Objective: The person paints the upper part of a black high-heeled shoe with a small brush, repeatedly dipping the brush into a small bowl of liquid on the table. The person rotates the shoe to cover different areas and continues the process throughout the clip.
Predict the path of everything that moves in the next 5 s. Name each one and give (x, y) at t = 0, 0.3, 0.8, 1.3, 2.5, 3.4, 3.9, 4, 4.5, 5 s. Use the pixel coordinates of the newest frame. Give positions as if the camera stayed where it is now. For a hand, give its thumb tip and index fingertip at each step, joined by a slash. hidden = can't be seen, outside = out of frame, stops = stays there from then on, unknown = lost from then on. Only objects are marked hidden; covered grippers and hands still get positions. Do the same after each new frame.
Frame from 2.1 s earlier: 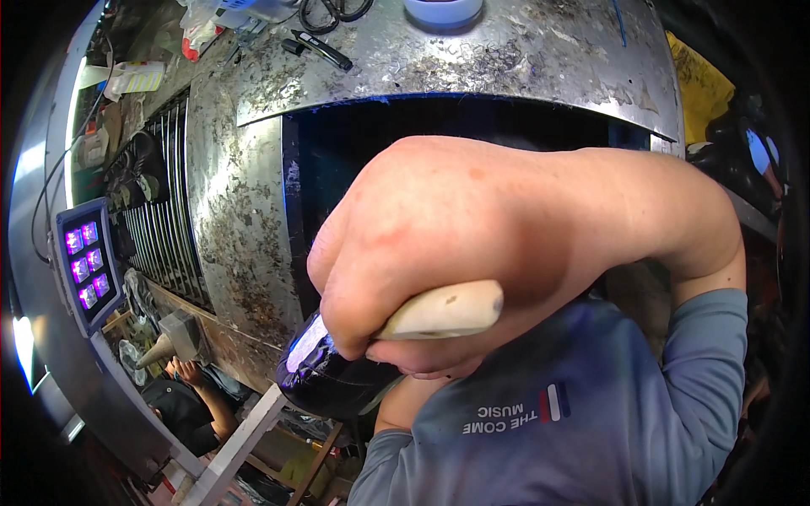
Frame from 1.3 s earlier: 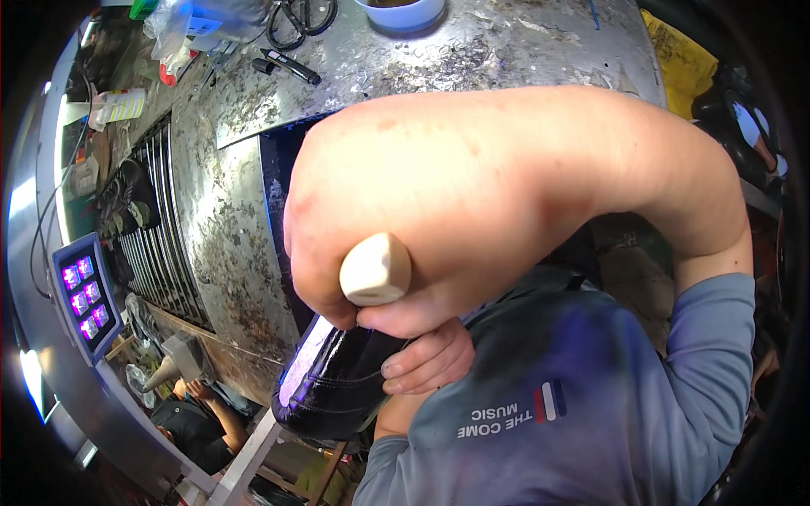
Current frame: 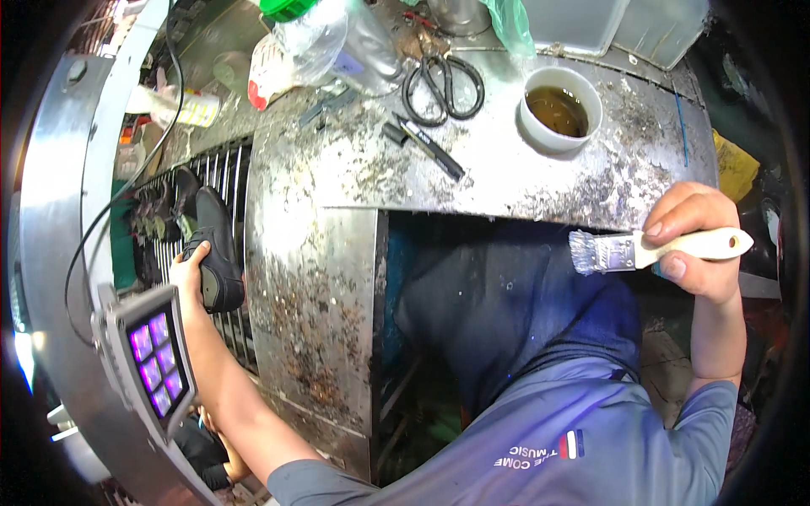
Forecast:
small paintbrush with cream handle: (658, 249) (653, 229) (732, 221) (777, 205) (698, 190) (593, 89) (599, 96) (621, 103) (574, 353) (522, 410)
black leather shoe: (216, 249) (221, 218) hidden hidden (213, 231) stops
black leather shoe: hidden hidden hidden (783, 240) (499, 398) (464, 422) (508, 466) (507, 460) (471, 454) (459, 457)
left hand: (203, 245)/(188, 251) (211, 218)/(189, 228) (261, 267)/(235, 257) (367, 323)/(349, 305) (504, 423)/(479, 360) (484, 439)/(453, 388) (469, 421)/(441, 426) (454, 438)/(447, 438) (434, 459)/(441, 461) (431, 470)/(440, 471)
right hand: (663, 277)/(654, 238) (655, 252)/(645, 219) (715, 217)/(714, 188) (758, 232)/(775, 200) (668, 229)/(645, 164) (581, 97)/(579, 85) (587, 104)/(584, 87) (606, 115)/(593, 87) (556, 382)/(537, 356) (502, 439)/(489, 432)

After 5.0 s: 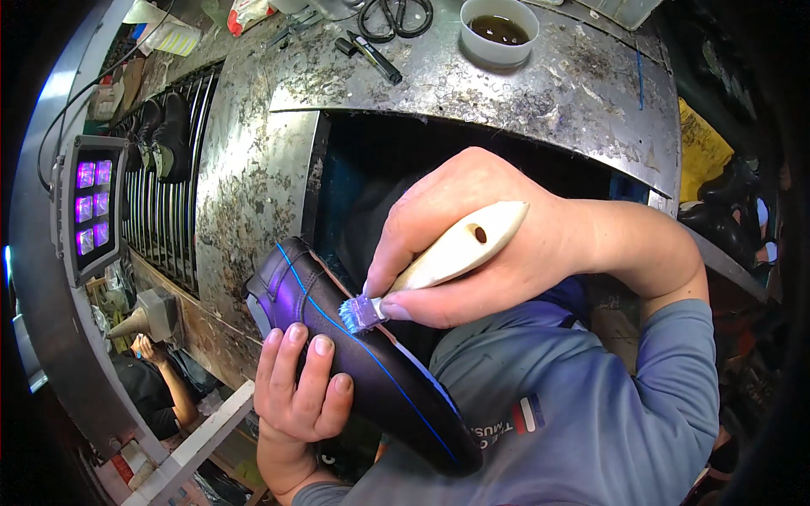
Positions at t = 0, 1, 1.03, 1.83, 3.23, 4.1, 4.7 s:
small paintbrush with cream handle: (424, 269) (533, 340) (537, 340) (578, 356) (468, 298) (537, 2) (531, 20)
black leather shoe: (367, 359) (363, 337) (364, 337) (348, 323) (371, 319) (380, 318) (376, 315)
left hand: (339, 379)/(342, 371) (322, 336)/(312, 320) (323, 336)/(311, 317) (361, 337)/(311, 289) (367, 346)/(376, 291) (337, 333)/(355, 291) (311, 315)/(342, 285)
right hand: (401, 309)/(384, 295) (480, 352)/(476, 350) (484, 354)/(478, 352) (528, 343)/(524, 325) (426, 306)/(410, 294) (519, 7)/outside (512, 23)/(513, 10)

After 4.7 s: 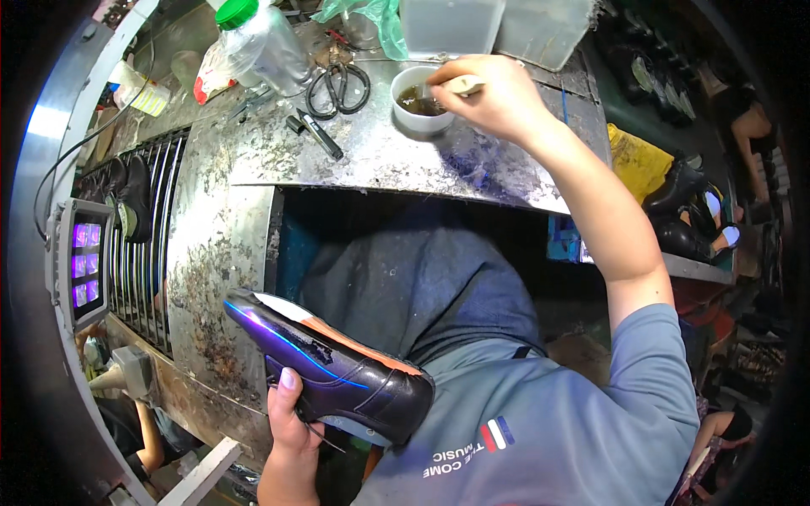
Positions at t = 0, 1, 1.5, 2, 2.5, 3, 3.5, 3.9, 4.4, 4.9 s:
small paintbrush with cream handle: (453, 87) (373, 345) (414, 375) (448, 379) (500, 408) (540, 420) (528, 390) (460, 81) (460, 57) (408, 280)
black leather shoe: (334, 367) (323, 372) (318, 369) (318, 373) (311, 366) (322, 356) (348, 362) (349, 353) (346, 353) (336, 369)
left hand: (277, 369)/(303, 342) (296, 373)/(311, 342) (284, 371)/(305, 349) (269, 369)/(290, 341) (265, 368)/(296, 333) (280, 353)/(323, 317) (317, 356)/(357, 323) (372, 338)/(404, 323) (373, 342)/(404, 322) (369, 346)/(392, 327)
right hand: (436, 93)/(438, 79) (363, 359)/(363, 336) (398, 378)/(402, 358) (423, 388)/(435, 357) (453, 396)/(463, 354) (456, 400)/(457, 366) (429, 393)/(418, 368) (445, 91)/(441, 77) (442, 63)/(433, 50) (366, 303)/(356, 286)

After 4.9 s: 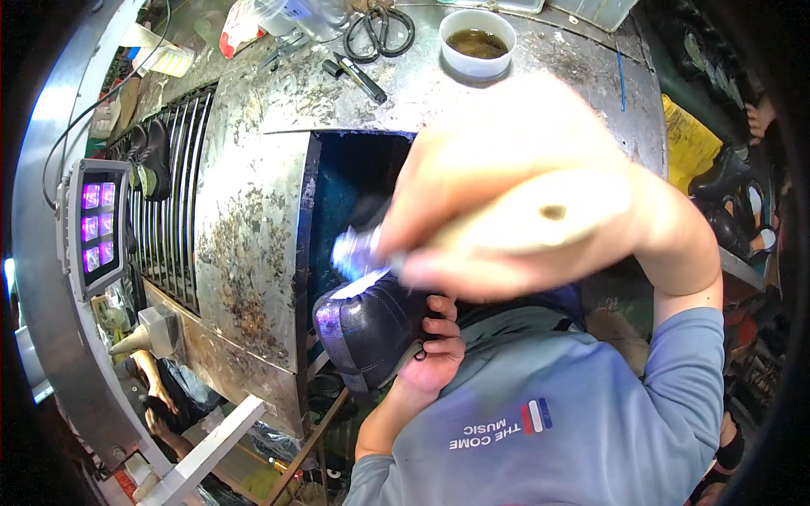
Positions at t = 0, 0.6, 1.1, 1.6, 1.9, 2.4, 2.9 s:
small paintbrush with cream handle: (471, 230) (445, 347) (448, 324) (454, 305) (450, 289) (464, 244) (534, 166)
black leather shoe: (371, 329) (331, 354) (331, 368) (350, 361) (353, 357) (371, 344) (326, 339)
left hand: (408, 305)/(434, 285) (426, 308)/(435, 305) (416, 320)/(422, 323) (420, 318)/(413, 338) (423, 315)/(429, 323) (432, 326)/(450, 318) (345, 295)/(384, 290)
right hand: (418, 256)/(408, 234) (406, 346)/(424, 316) (415, 339)/(413, 328) (438, 334)/(420, 321) (446, 317)/(432, 307) (459, 275)/(440, 263) (517, 198)/(500, 173)

